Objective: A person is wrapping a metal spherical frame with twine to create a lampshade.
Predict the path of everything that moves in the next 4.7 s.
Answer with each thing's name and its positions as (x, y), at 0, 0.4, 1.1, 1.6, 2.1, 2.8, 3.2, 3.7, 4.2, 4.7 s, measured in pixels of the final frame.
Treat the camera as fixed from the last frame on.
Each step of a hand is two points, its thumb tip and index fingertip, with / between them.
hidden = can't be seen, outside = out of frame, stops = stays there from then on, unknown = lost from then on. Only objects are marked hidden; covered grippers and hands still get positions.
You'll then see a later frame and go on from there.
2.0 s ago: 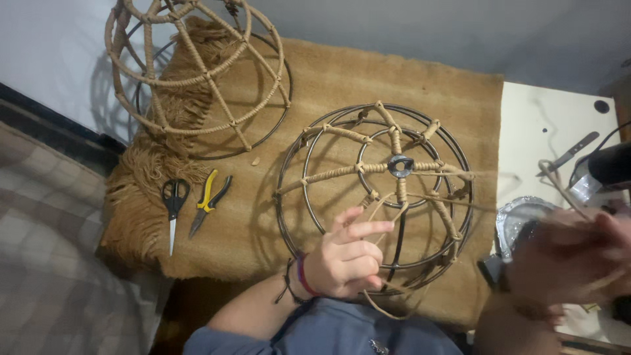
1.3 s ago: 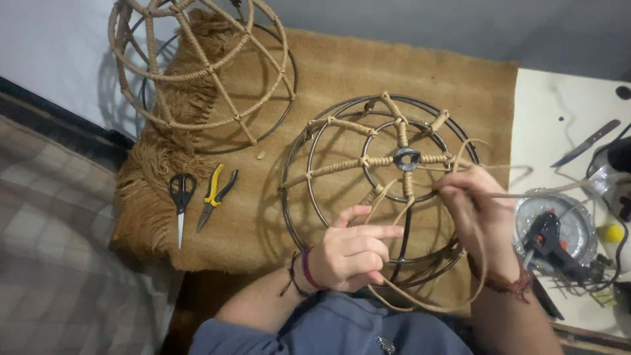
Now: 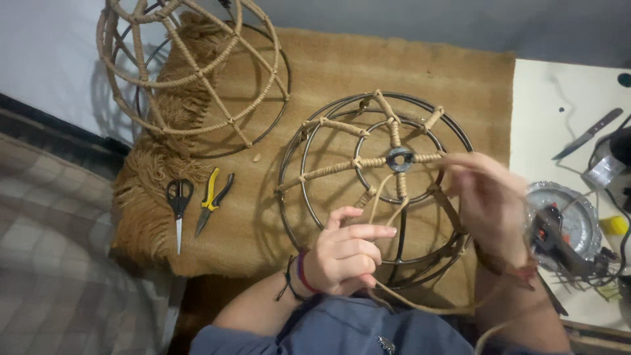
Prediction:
long strand of tan twine: (449, 168) (443, 176) (469, 182) (477, 264) (440, 177) (454, 200) (458, 219) (413, 281) (376, 257) (389, 231)
left hand: (372, 282)/(368, 272) (374, 281)/(368, 274) (374, 282)/(370, 273) (365, 280)/(362, 273) (356, 275)/(361, 268) (355, 283)/(363, 272) (367, 285)/(362, 276) (375, 241)/(393, 224) (373, 237)/(373, 225) (386, 188)/(382, 186)
right hand: (471, 171)/(463, 166) (482, 179)/(469, 162) (505, 183)/(489, 161) (548, 135)/(501, 141) (453, 174)/(432, 171) (552, 197)/(539, 183) (599, 234)/(560, 236) (449, 278)/(433, 275) (398, 210)/(411, 185) (401, 201)/(413, 191)

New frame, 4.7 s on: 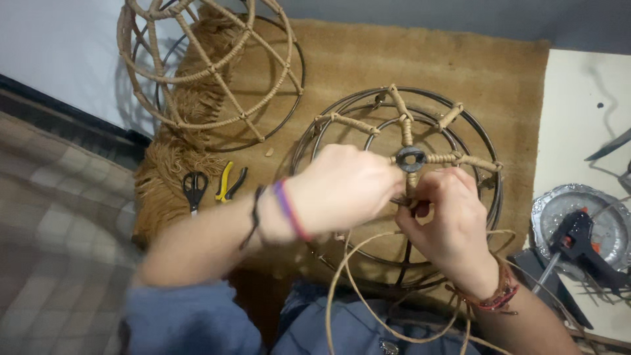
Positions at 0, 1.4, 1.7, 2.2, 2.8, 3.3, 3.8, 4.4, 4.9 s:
long strand of tan twine: (394, 235) (442, 276) (450, 291) (435, 299) (430, 274) (443, 290) (433, 294) (430, 295) (444, 288)
left hand: (392, 189)/(388, 188) (405, 269)/(418, 248) (413, 243)/(441, 227) (420, 224)/(462, 213) (413, 225)/(453, 210) (449, 261)/(436, 283) (435, 263)/(444, 295) (461, 271)/(461, 305) (466, 274)/(466, 311)
right hand: (409, 203)/(421, 193) (501, 307)/(483, 312) (497, 332)/(476, 339) (537, 338)/(515, 326) (457, 266)/(444, 250) (420, 248)/(421, 183) (536, 340)/(497, 334) (490, 267)/(466, 239) (486, 257)/(465, 219)

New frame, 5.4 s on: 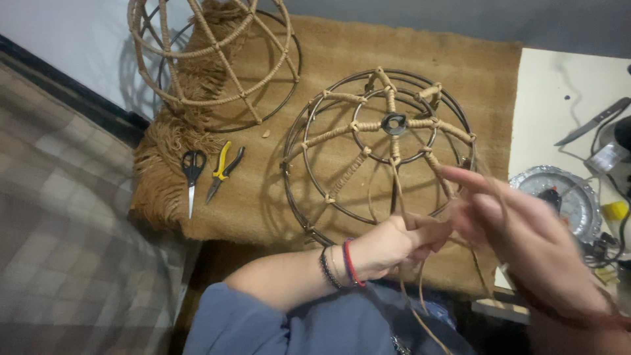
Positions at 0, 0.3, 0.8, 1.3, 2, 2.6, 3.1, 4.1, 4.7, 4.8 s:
long strand of tan twine: (419, 237) (424, 237) (419, 237) (412, 233) (417, 187) (398, 188) (386, 176) (350, 208) (362, 237) (379, 240)
left hand: (450, 227)/(440, 244) (426, 211)/(427, 248) (437, 237)/(431, 252) (437, 225)/(427, 251) (404, 241)/(395, 233) (385, 180)/(385, 188) (373, 172)/(381, 183) (280, 175)/(267, 174) (253, 168)/(244, 161) (333, 176)/(325, 162)
right hand: (479, 205)/(460, 195) (483, 272)/(476, 260) (478, 243)/(460, 223) (452, 235)/(440, 182) (429, 194)/(423, 187) (398, 197)/(395, 197) (419, 208)/(408, 201) (412, 181)/(412, 182) (417, 175)/(432, 163) (416, 176)/(431, 160)

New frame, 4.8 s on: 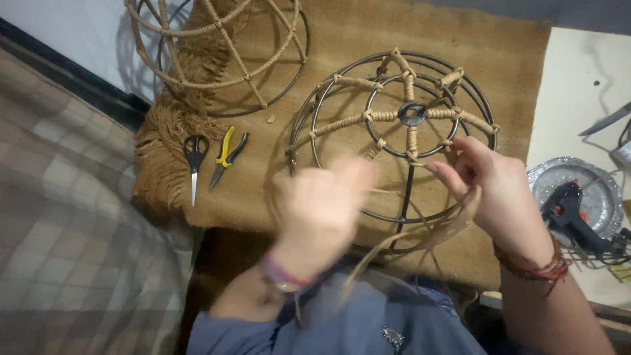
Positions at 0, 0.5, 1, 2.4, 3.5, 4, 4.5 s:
partly wrapped metal lampshade frame: (393, 153) (393, 153) (393, 153) (393, 153) (393, 153) (392, 152) (405, 129)
long strand of tan twine: (394, 237) (377, 206) (346, 212) (385, 248) (340, 193) (418, 217) (404, 192)
left hand: (346, 168)/(339, 154) (374, 189)/(385, 181) (380, 204)/(391, 194) (382, 201)/(373, 206) (388, 192)/(386, 177) (402, 198)/(397, 184) (385, 164)/(375, 161)
right hand: (435, 168)/(452, 150) (438, 169)/(456, 154) (437, 167)/(456, 156) (440, 167)/(461, 170) (432, 161)/(477, 172) (427, 163)/(471, 171) (427, 142)/(450, 155)

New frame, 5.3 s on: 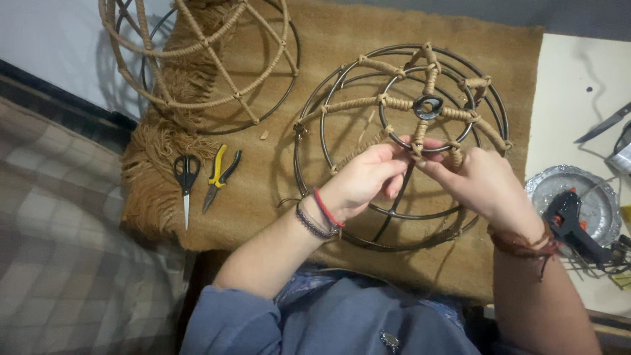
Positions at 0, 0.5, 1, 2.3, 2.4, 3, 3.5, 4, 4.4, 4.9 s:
partly wrapped metal lampshade frame: (402, 147) (405, 144) (409, 149) (405, 155) (405, 155) (401, 158) (413, 148) (422, 149) stops
long strand of tan twine: (409, 163) (411, 161) (418, 202) (429, 176) (426, 178) (401, 212) (424, 188) (353, 177) (348, 252) (347, 176)
left hand: (407, 168)/(437, 146) (403, 163)/(401, 166) (408, 163)/(396, 171) (380, 198)/(381, 184) (399, 207)/(395, 191) (392, 209)/(391, 195) (353, 169)/(360, 157) (261, 157)/(250, 158) (318, 173)/(301, 153) (418, 181)/(426, 160)
right hand: (420, 165)/(468, 186) (440, 164)/(455, 147) (428, 165)/(445, 167) (446, 181)/(467, 172) (444, 180)/(473, 164) (438, 177)/(473, 186) (461, 166)/(487, 166) (448, 163)/(489, 172) (446, 161)/(492, 171) (448, 160)/(485, 174)

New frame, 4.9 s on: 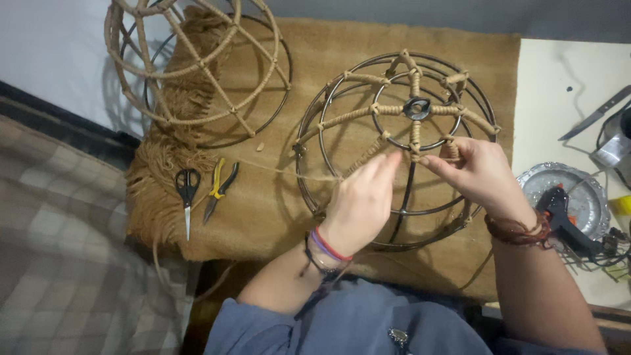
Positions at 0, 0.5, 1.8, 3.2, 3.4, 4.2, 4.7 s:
long strand of tan twine: (330, 179) (311, 218) (340, 213) (354, 244) (415, 216) (342, 157) (299, 160)
left hand: (393, 180)/(400, 160) (409, 163)/(424, 134) (250, 200)/(259, 217) (195, 187)/(202, 182) (383, 187)/(394, 173) (229, 170)/(221, 161) (405, 172)/(420, 153)
right hand: (424, 160)/(459, 172) (425, 161)/(462, 178) (424, 168)/(412, 184) (434, 169)/(455, 156) (433, 168)/(458, 157) (433, 170)/(456, 155) (437, 168)/(475, 183)

